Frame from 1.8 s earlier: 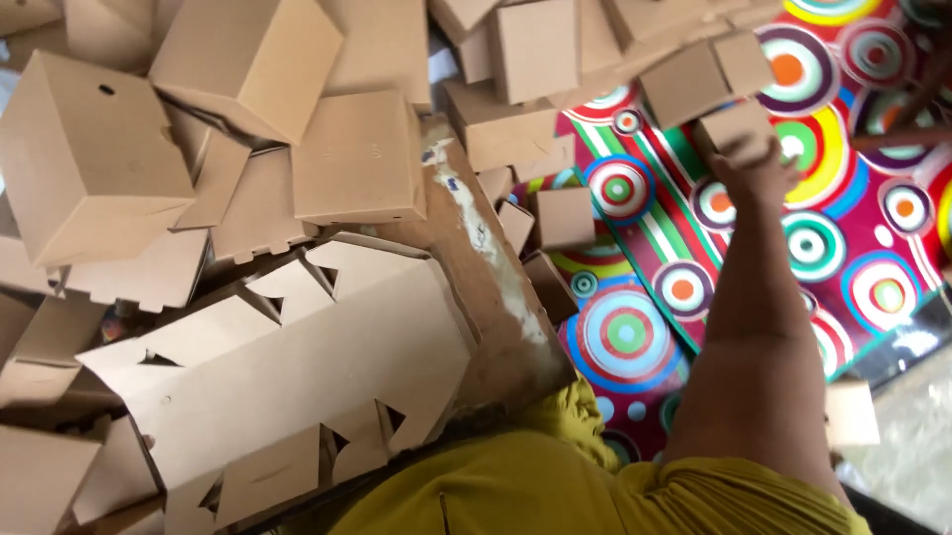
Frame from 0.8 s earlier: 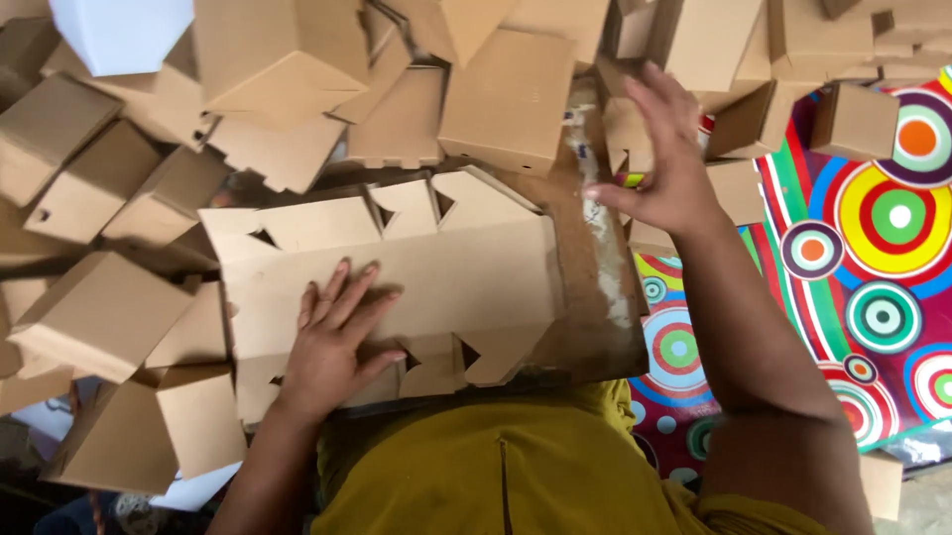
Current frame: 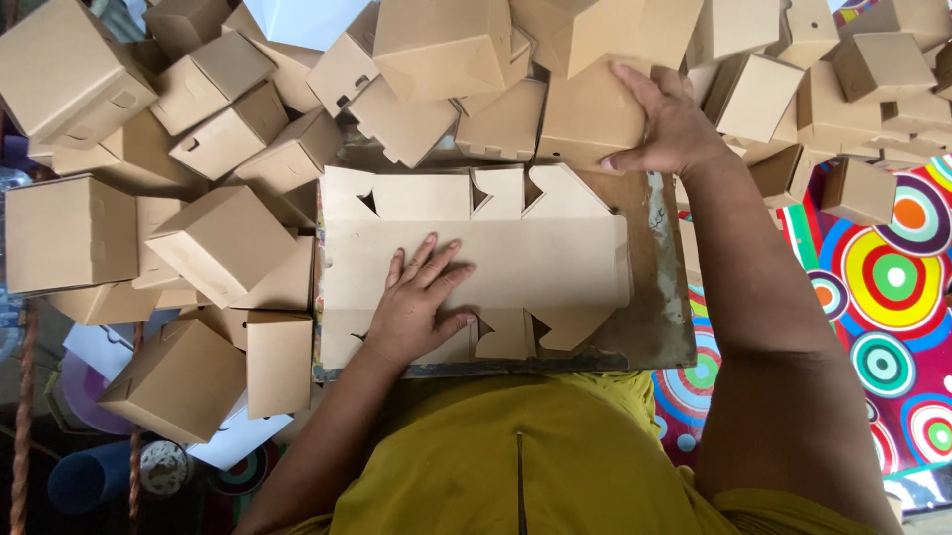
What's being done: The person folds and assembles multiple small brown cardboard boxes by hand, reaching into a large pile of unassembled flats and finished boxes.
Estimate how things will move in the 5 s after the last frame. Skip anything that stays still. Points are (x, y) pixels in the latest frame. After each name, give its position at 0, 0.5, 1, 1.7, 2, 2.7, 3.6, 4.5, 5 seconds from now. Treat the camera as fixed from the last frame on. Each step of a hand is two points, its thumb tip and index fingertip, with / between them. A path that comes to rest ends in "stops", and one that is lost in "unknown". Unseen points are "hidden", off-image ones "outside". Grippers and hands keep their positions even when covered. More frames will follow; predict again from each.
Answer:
brown cardboard box with holes: (595, 116) (591, 115) (656, 132) (540, 236) (522, 256) (509, 203) (546, 192) (567, 212) (538, 270)
left hand: (475, 318)/(472, 267) (474, 315)/(472, 270) (472, 317)/(471, 272) (491, 292)/(421, 186) (474, 281)/(454, 211) (478, 235)/(422, 141) (470, 289)/(439, 179) (390, 193)/(324, 90) (489, 236)/(495, 154)
right hand: (609, 171)/(617, 67) (556, 152)/(612, 77) (686, 139)/(703, 83) (643, 275)/(587, 168) (623, 271)/(587, 197) (548, 256)/(563, 184) (627, 230)/(661, 163) (701, 198)/(703, 159) (666, 226)/(636, 178)

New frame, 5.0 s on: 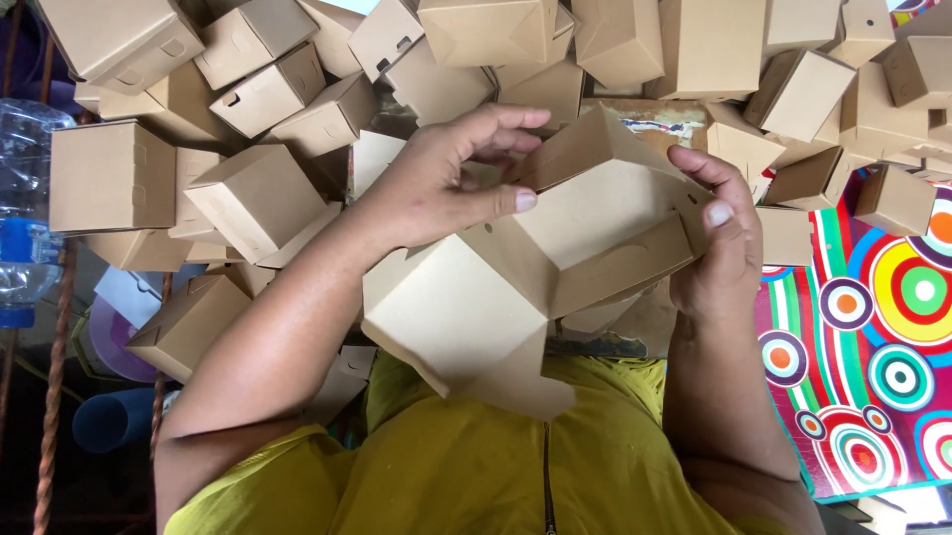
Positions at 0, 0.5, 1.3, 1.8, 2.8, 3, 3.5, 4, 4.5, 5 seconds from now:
brown cardboard box with holes: (573, 245) (567, 245) (579, 241) (572, 241) (582, 240) (570, 240) (560, 261) (579, 198) (568, 266) (546, 289)
left hand: (530, 204)/(544, 120) (490, 199)/(545, 144) (486, 153)/(486, 65) (535, 215)/(512, 147) (517, 184)/(556, 176) (464, 174)/(491, 160) (579, 152)/(627, 83) (501, 62)/(499, 51) (578, 243)/(613, 124) (560, 215)/(544, 193)
right hand: (713, 206)/(682, 158) (712, 207)/(686, 159) (761, 194)/(739, 164) (718, 230)/(682, 176) (746, 193)/(716, 155) (756, 198)/(724, 161) (682, 168)/(656, 111) (636, 226)/(684, 110) (609, 289)/(622, 161) (578, 305)/(590, 189)

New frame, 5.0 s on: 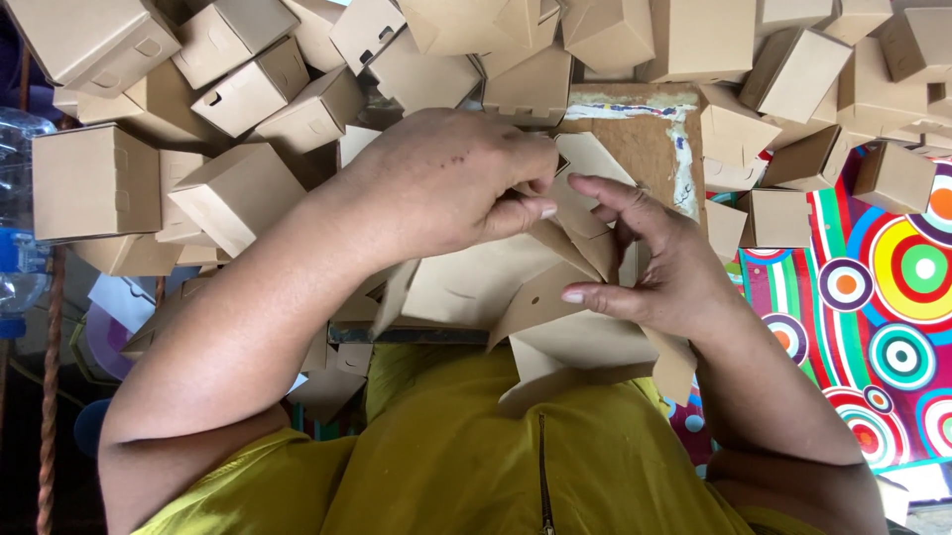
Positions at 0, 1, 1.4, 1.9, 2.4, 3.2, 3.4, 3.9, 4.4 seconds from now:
brown cardboard box with holes: (535, 285) (538, 194) (520, 195) (503, 168) (497, 170) (525, 227) (531, 225) (378, 220) (378, 220)
plain brown cardboard box: (608, 33) (608, 33) (608, 33) (608, 33) (608, 33) (608, 33) (608, 33) (595, 10) (637, 10)
left hand: (545, 211)/(529, 189) outside/(322, 74) (324, 114)/(343, 116) (371, 220)/(360, 206) (333, 189)/(326, 165) (385, 256)/(348, 202) (385, 261)/(359, 203) (488, 304)/(482, 234) (486, 302)/(479, 235)
right hand: (568, 301)/(577, 183) (738, 164)/(740, 152) (678, 248)/(696, 242) (640, 182)/(666, 143) (703, 210)/(723, 204) (659, 234)/(680, 227) (653, 220)/(686, 174) (576, 74)/outside outside

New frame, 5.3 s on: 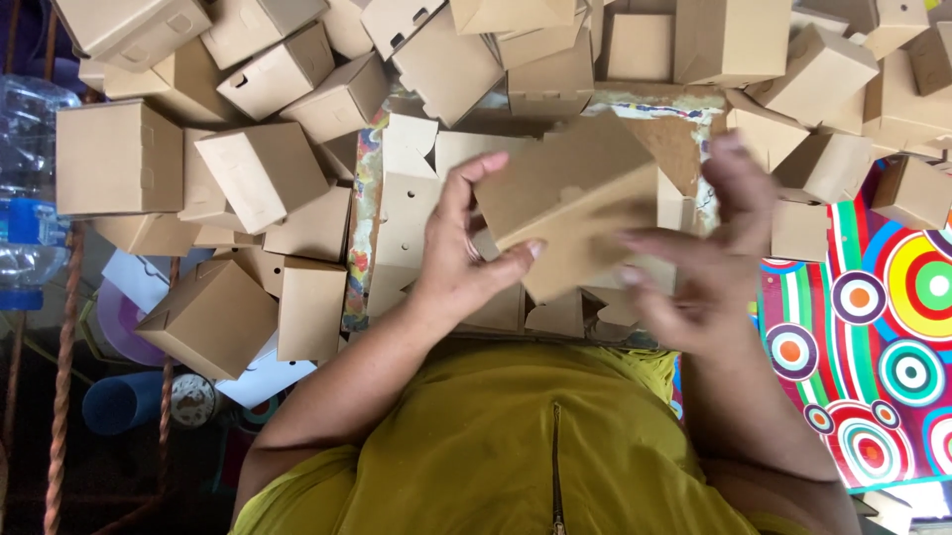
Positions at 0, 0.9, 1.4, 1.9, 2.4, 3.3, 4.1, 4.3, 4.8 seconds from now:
plain brown cardboard box: (570, 205) (545, 256) (600, 258) (598, 223) (603, 220) (592, 276) (571, 202) (580, 211) (574, 241)
left hand: (532, 247)/(497, 162) (479, 214)/(472, 170) (549, 227)/(566, 209) (476, 147)/(497, 159) (475, 102)/(504, 124) (564, 269)/(575, 221) (442, 210)/(450, 145) (495, 217)/(500, 194) (498, 244)/(520, 211)
right hand: (632, 263)/(626, 236) (586, 354)/(653, 325) (749, 152)/(712, 206) (789, 104)/(724, 46) (762, 120)/(735, 140) (598, 369)/(634, 365) (736, 231)/(752, 274) (769, 308)/(686, 221) (609, 256)/(597, 171)

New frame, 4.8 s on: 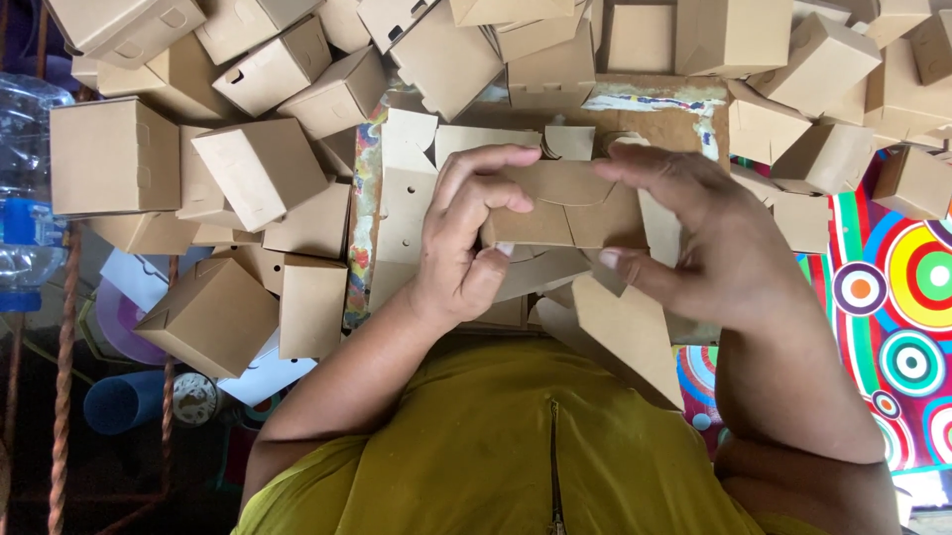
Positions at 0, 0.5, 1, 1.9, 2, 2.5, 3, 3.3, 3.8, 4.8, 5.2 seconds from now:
plain brown cardboard box: (577, 238) (577, 245) (567, 249) (573, 282) (595, 289) (643, 299) (610, 192) (582, 155) (554, 227) (573, 224) (570, 223)
left hand: (501, 242)/(523, 208) (543, 233)/(531, 194) (514, 237)/(526, 175) (478, 181)/(491, 178) (460, 171)/(467, 183) (494, 188)/(517, 172) (402, 145)/(394, 101) (390, 117)/(419, 91) (401, 184)/(353, 131) (404, 234)/(404, 248) (492, 267)/(484, 272)
right hand: (612, 252)/(600, 167) (614, 233)/(594, 164) (599, 240)/(588, 171) (671, 198)/(666, 207) (692, 194)/(689, 208) (770, 178)/(796, 241) (836, 196)/(793, 155) (800, 144)/(838, 191) (697, 236)/(717, 229) (543, 255)/(532, 262) (539, 256)/(527, 258)

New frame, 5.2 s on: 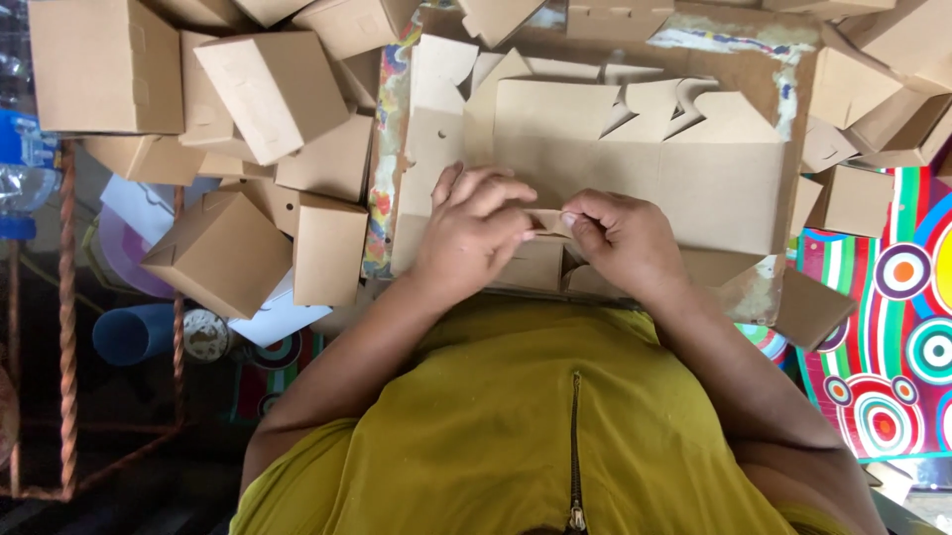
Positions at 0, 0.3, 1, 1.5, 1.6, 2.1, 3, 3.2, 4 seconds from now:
plain brown cardboard box: (625, 181) (583, 176) (585, 198) stops
brown cardboard box with holes: outside outside outside outside outside outside outside outside (606, 241)
small brown cardboard box: (811, 309) (811, 309) (811, 309) (811, 309) (803, 319) (927, 213) hidden hidden hidden
left hand: (529, 224)/(520, 230) (446, 217)/(455, 216) (510, 273)/(513, 195) (504, 278)/(517, 161) (500, 276)/(516, 158) (509, 268)/(511, 160) (486, 274)/(508, 172) (487, 257)/(506, 169) (548, 266)/(585, 149)
right hand: (580, 215)/(567, 217) (576, 225)/(557, 222) (598, 287)/(584, 264) (807, 247)/(831, 227) (835, 264)/(888, 267) outside/(951, 203) outside outside (607, 327)/(708, 262)

